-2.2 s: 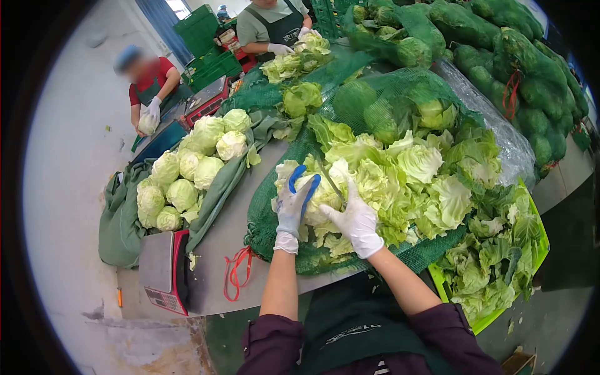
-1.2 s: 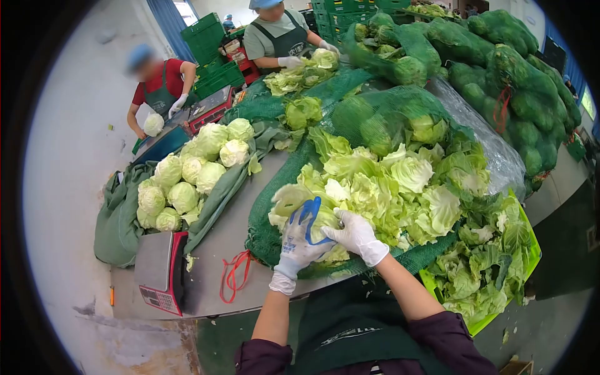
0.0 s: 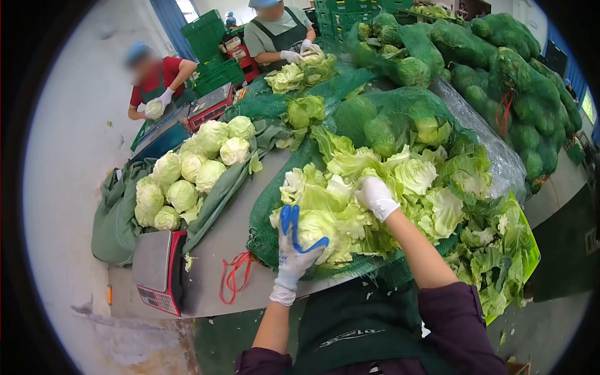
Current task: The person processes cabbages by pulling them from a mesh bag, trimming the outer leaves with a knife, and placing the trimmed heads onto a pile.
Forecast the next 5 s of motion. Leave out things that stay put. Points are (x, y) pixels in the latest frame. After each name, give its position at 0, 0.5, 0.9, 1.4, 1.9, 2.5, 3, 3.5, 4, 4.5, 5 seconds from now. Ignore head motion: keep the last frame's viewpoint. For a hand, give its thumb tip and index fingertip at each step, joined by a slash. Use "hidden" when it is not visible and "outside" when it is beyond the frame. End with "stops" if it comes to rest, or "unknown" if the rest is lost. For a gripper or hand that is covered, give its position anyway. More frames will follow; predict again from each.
pale trimmed cabbage: (314, 232) (317, 235) (313, 230) (315, 230) (287, 224) (281, 202) (286, 194) (272, 194) (265, 188) (207, 165) (208, 143)
trimming knife: hidden hidden hidden hidden (335, 192) hidden hidden (352, 141) (351, 178) (351, 204) (354, 219)
left hand: (325, 244)/(297, 209) (331, 255)/(310, 221) (328, 255)/(305, 221) (331, 253)/(310, 221) (286, 235)/(257, 204) (270, 218)/(244, 182) (263, 207)/(246, 176) (266, 207)/(287, 182) (240, 208)/(272, 177) (181, 173)/(197, 159) (201, 135)/(188, 137)
right hand: (351, 190)/(354, 182) (347, 217)/(353, 216) (320, 231)/(333, 198) (318, 215)/(330, 207) (335, 204)/(341, 204) (302, 174)/(306, 163) (296, 167)/(309, 138) (346, 171)/(351, 159) (322, 235)/(329, 222) (362, 217)/(362, 198) (363, 219)/(363, 201)

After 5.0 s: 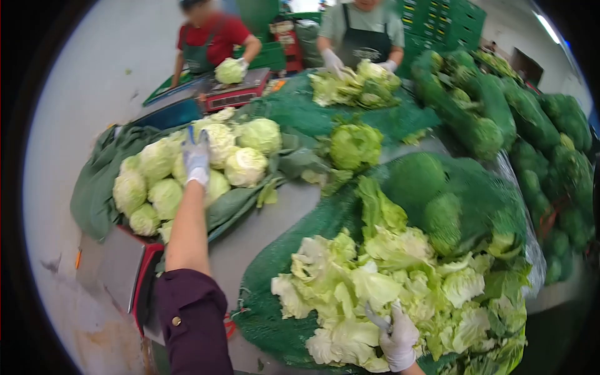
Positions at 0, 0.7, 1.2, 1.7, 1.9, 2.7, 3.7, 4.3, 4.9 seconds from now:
leafy green cabbage: (355, 146) (364, 145) (329, 146) (298, 142) (309, 225) (397, 298) (402, 291) (358, 306) (347, 312)
trimming knife: (377, 320) (372, 323) (369, 332) (370, 331) (381, 328) (417, 316) hidden (391, 307) hidden
green outer cabbage leaf: hidden hidden hidden hidden hidden hidden hidden (344, 256) (320, 255)
left hand: (208, 131)/(192, 127) (364, 160)/(357, 141) (328, 127)/(332, 129) (263, 144)/(277, 134) (270, 243)/(299, 224) (414, 316)/(417, 283) (415, 304)/(411, 278) (346, 337)/(334, 299) (338, 327)/(336, 290)
right hand: (386, 321)/(396, 303) (385, 325)/(400, 308) (386, 328)/(396, 309) (383, 326)/(394, 308) (404, 322)/(417, 304) (406, 339)/(415, 335) (409, 318)/(412, 315) (392, 331)/(396, 317) (383, 322)/(395, 295)

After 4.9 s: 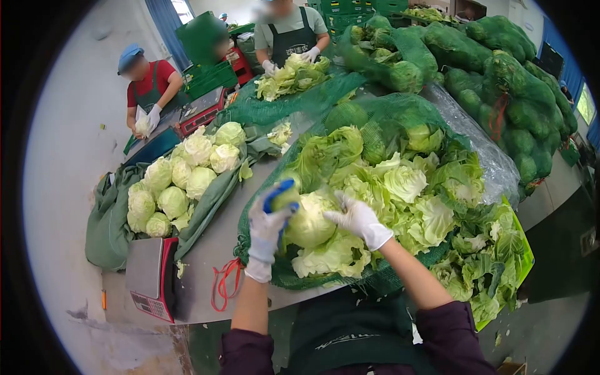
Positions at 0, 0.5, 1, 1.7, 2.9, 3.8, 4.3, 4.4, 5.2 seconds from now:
leafy green cabbage: (310, 219) (319, 222) (325, 231) (311, 193) (356, 221) (327, 222) (340, 214) (335, 213) (351, 220)
trimming knife: hidden hidden hidden (381, 152) (389, 183) (376, 182) (369, 180) (370, 182) (362, 203)
green outer cabbage leaf: (286, 192) (261, 170) stops
left hand: (289, 207)/(279, 182) (316, 222)/(301, 200) (318, 239)/(301, 214) (295, 218)/(282, 196) (356, 227)/(342, 200) (311, 225)/(303, 207) (327, 210)/(320, 188) (320, 207)/(312, 187) (351, 223)/(337, 201)
right hand: (328, 207)/(338, 193) (341, 219)/(348, 199) (344, 190)/(349, 202) (368, 171)/(389, 151) (385, 197)/(390, 200) (345, 225)/(367, 200) (363, 197)/(370, 204) (361, 200)/(368, 203) (368, 219)/(380, 206)

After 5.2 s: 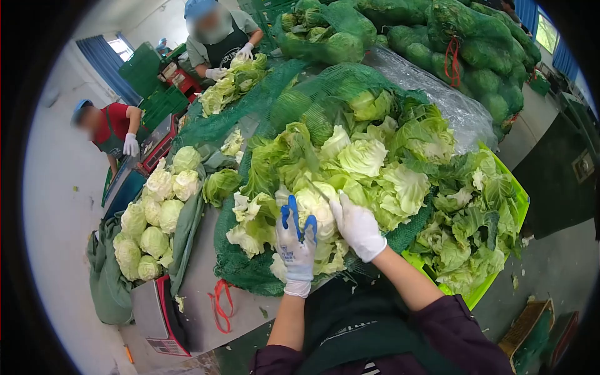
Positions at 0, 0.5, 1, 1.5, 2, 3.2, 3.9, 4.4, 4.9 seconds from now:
leafy green cabbage: (310, 215) (295, 219) (296, 208) (285, 216) (273, 222) (314, 186) (313, 184) (284, 200) (301, 222)
trimming knife: (321, 192) (304, 167) (296, 201) (308, 191) (318, 182) (312, 177) (338, 157) (353, 145) (348, 149)
left hand: (311, 217)/(291, 199) (307, 248)/(282, 214) (317, 230)/(282, 199) (302, 236)/(262, 212) (260, 225)/(239, 206) (326, 202)/(295, 170) (328, 197)/(292, 171) (269, 216)/(257, 195) (304, 240)/(281, 201)
right hand: (331, 207)/(341, 190) (312, 173)/(317, 164) (308, 212)/(320, 184) (304, 204)/(316, 195) (315, 193)/(326, 185) (323, 190)/(342, 165) (330, 170)/(339, 164) (348, 164)/(357, 159) (306, 214)/(311, 187)

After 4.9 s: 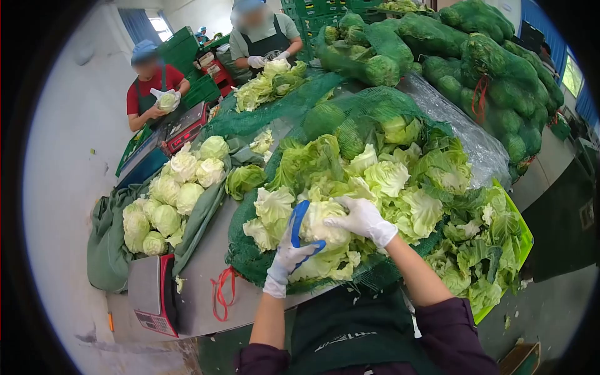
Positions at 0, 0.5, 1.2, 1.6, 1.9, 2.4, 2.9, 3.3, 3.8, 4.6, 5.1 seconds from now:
leafy green cabbage: (322, 226) (295, 222) (286, 220) (303, 209) (275, 202) (244, 213) (275, 237) (281, 239) (276, 246) (281, 230) (290, 233)
trimming knife: (375, 167) (370, 171) (342, 175) (343, 185) (344, 190) (295, 212) (298, 204) (315, 232) (360, 183) (319, 211) (304, 225)
left hand: (321, 243)/(306, 204) (280, 222)/(276, 202) (263, 233)/(268, 216) (304, 225)/(286, 196) (250, 212)/(263, 200) (218, 239)/(238, 210) (249, 255)/(261, 227) (247, 252)/(260, 229) (246, 254)/(262, 226) (270, 240)/(259, 209) (287, 237)/(272, 212)
right hand: (327, 220)/(335, 196) (351, 192)/(356, 197) (328, 205)/(333, 210) (330, 216)/(334, 220) (333, 225)/(337, 227) (279, 242)/(305, 188) (289, 250)/(300, 210) (298, 242)/(307, 228) (345, 198)/(361, 181) (334, 238)/(334, 206) (328, 238)/(326, 228)

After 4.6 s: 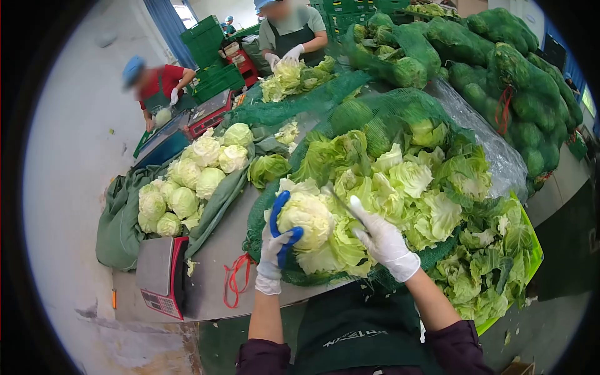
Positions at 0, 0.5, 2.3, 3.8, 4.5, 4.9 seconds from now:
leafy green cabbage: (305, 220) (312, 224) (285, 217) (314, 214) (318, 208) (300, 223)
trimming knife: (344, 204) (325, 218) hidden (348, 191) (322, 201) (312, 198)
left hand: (293, 229)/(284, 197) (309, 228)/(295, 202) (256, 235)/(283, 207) (301, 232)/(289, 195) (329, 221)/(306, 188) (293, 235)/(280, 216)
right hand: (356, 232)/(359, 200) (348, 233)/(347, 223) (333, 254)/(334, 245) (333, 222)/(337, 192) (330, 210)/(339, 192) (356, 174)/(353, 185)

